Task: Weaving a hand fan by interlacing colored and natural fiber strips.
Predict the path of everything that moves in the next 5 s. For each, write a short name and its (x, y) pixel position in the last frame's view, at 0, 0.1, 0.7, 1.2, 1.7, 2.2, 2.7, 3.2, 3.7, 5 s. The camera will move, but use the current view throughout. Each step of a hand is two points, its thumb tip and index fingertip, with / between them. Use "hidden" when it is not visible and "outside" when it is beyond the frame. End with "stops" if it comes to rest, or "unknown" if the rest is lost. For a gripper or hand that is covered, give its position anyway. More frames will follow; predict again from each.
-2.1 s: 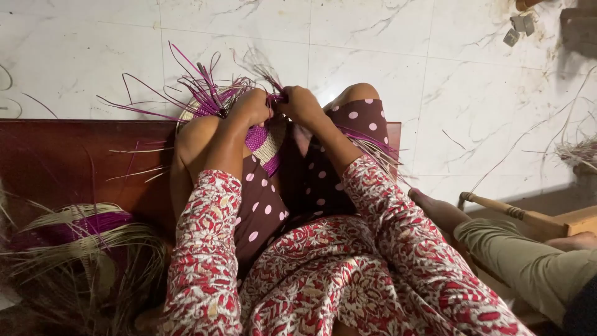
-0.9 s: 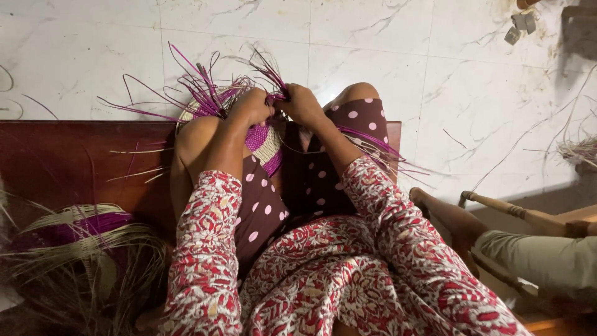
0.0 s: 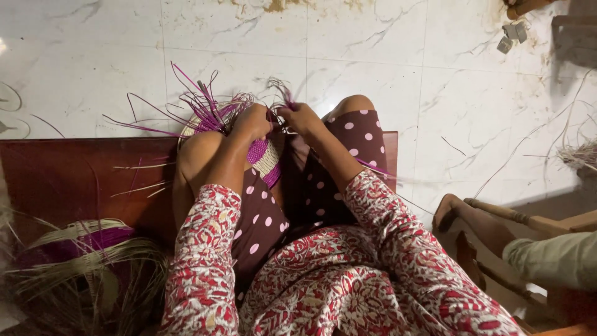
left hand: (274, 127)/(268, 131) (273, 134)/(262, 125) (273, 120)/(272, 122) (269, 101)/(271, 99) (237, 63)/(233, 68) (236, 74)/(230, 84) (268, 127)/(260, 125) (269, 130)/(260, 128) (263, 118)/(258, 122) (281, 117)/(275, 110)
right hand: (276, 113)/(281, 115) (268, 117)/(271, 115) (280, 131)/(285, 131) (264, 128)/(271, 121) (338, 189)/(324, 182) (305, 147)/(308, 143) (280, 129)/(277, 126) (279, 130)/(277, 125) (277, 128)/(275, 122) (289, 103)/(289, 107)

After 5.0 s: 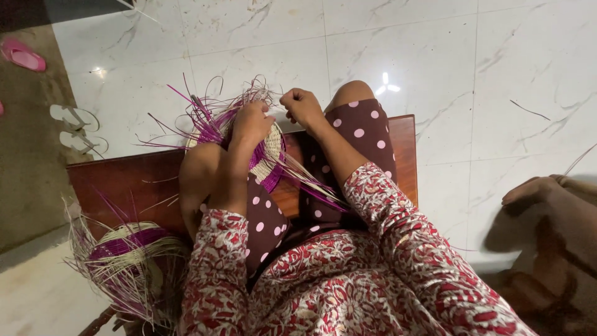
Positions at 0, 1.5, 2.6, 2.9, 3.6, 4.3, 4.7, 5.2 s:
left hand: (272, 118)/(267, 110) (268, 110)/(269, 114) (287, 81)/(295, 71) (271, 116)/(273, 118) (275, 79)/(285, 66) (265, 115)/(267, 122) (279, 87)/(283, 84) (269, 105)/(270, 105)
right hand: (281, 100)/(282, 104) (277, 117)/(277, 124) (274, 114)/(274, 121) (271, 116)/(275, 117) (269, 117)/(274, 121) (274, 119)/(272, 120) (272, 113)/(275, 117) (270, 129)/(271, 121)

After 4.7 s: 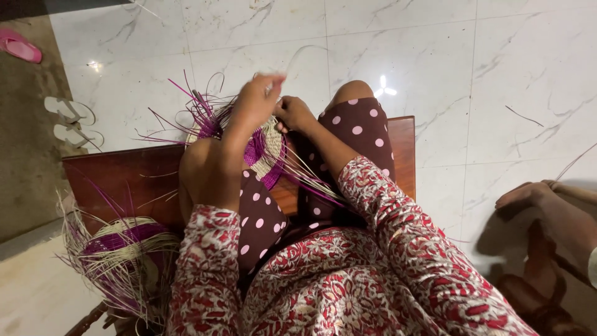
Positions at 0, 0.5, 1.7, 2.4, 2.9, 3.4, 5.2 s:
partly woven purple and cream fan: (254, 147) (255, 148) (250, 146) (254, 150) (249, 152) (250, 151) (243, 154)
left hand: (281, 83)/(286, 80) (271, 101)/(271, 101) (198, 160)/(197, 161) (186, 203)/(189, 192) (189, 156)/(191, 157) (199, 138)/(200, 137) (214, 129)/(215, 130)
right hand: (273, 110)/(275, 114) (270, 125)/(271, 118) (273, 122)/(272, 118) (275, 124)/(274, 120) (273, 125)/(272, 121) (274, 121)/(277, 115) (520, 262)/(516, 256)

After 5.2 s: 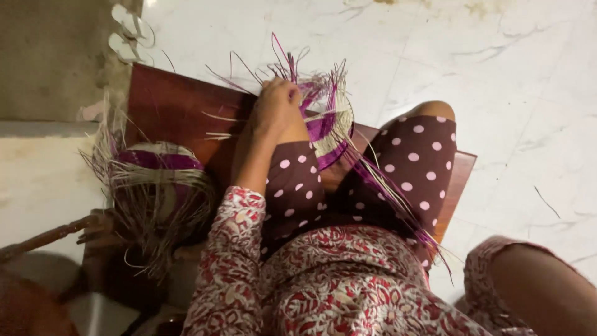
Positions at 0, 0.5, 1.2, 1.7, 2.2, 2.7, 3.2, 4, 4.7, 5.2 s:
partly woven purple and cream fan: (319, 123) (319, 123) (319, 128) (316, 127) (314, 128) (309, 126) (310, 126) (310, 121) (307, 123) (306, 125)
thin cream fiber strip: hidden (317, 119) (334, 116) (325, 118) (331, 116) (331, 115) (330, 114) hidden hidden hidden
left hand: (298, 93)/(297, 94) (326, 117)/(320, 119) (333, 109)/(327, 112) (318, 111)/(319, 115) (323, 118)/(324, 119) (321, 110)/(321, 116) (321, 115)/(318, 120) (320, 120)/(321, 117) (318, 120)/(320, 116) (320, 114)/(317, 120)
right hand: outside/(594, 299) (361, 111)/(356, 105) (347, 117)/(345, 111) (347, 118)/(344, 111) (352, 114)/(349, 105) (328, 117)/(331, 119) (328, 109)/(331, 114) (321, 108)/(326, 104) (320, 108)/(326, 106) (322, 121)/(325, 118)

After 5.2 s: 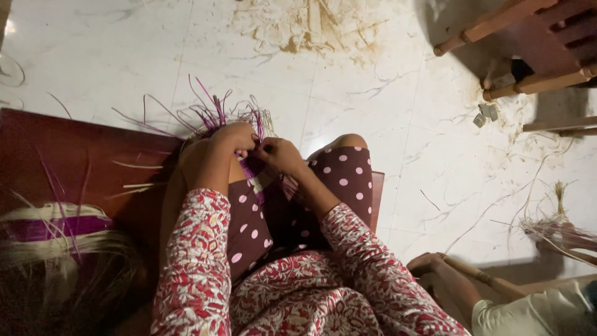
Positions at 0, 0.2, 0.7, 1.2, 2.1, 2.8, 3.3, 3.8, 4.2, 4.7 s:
right hand: (258, 153)/(260, 150) (253, 149)/(256, 152) (256, 142)/(258, 144) (252, 160)/(257, 159) (257, 143)/(262, 140) (259, 146)/(262, 147) (257, 155)/(261, 151) (260, 152)/(267, 152) (260, 144)/(267, 140) (261, 156)/(268, 154)

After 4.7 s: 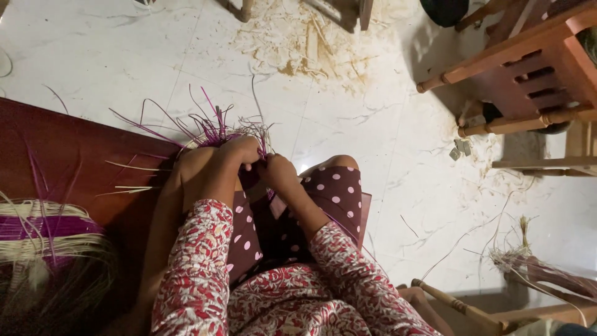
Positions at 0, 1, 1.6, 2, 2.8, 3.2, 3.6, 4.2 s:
right hand: (259, 168)/(266, 167) (258, 165)/(267, 168) (262, 150)/(267, 148) (263, 163)/(266, 159) (265, 160)/(268, 158) (266, 165)/(274, 166) (271, 151)/(273, 154) (264, 166)/(272, 170)

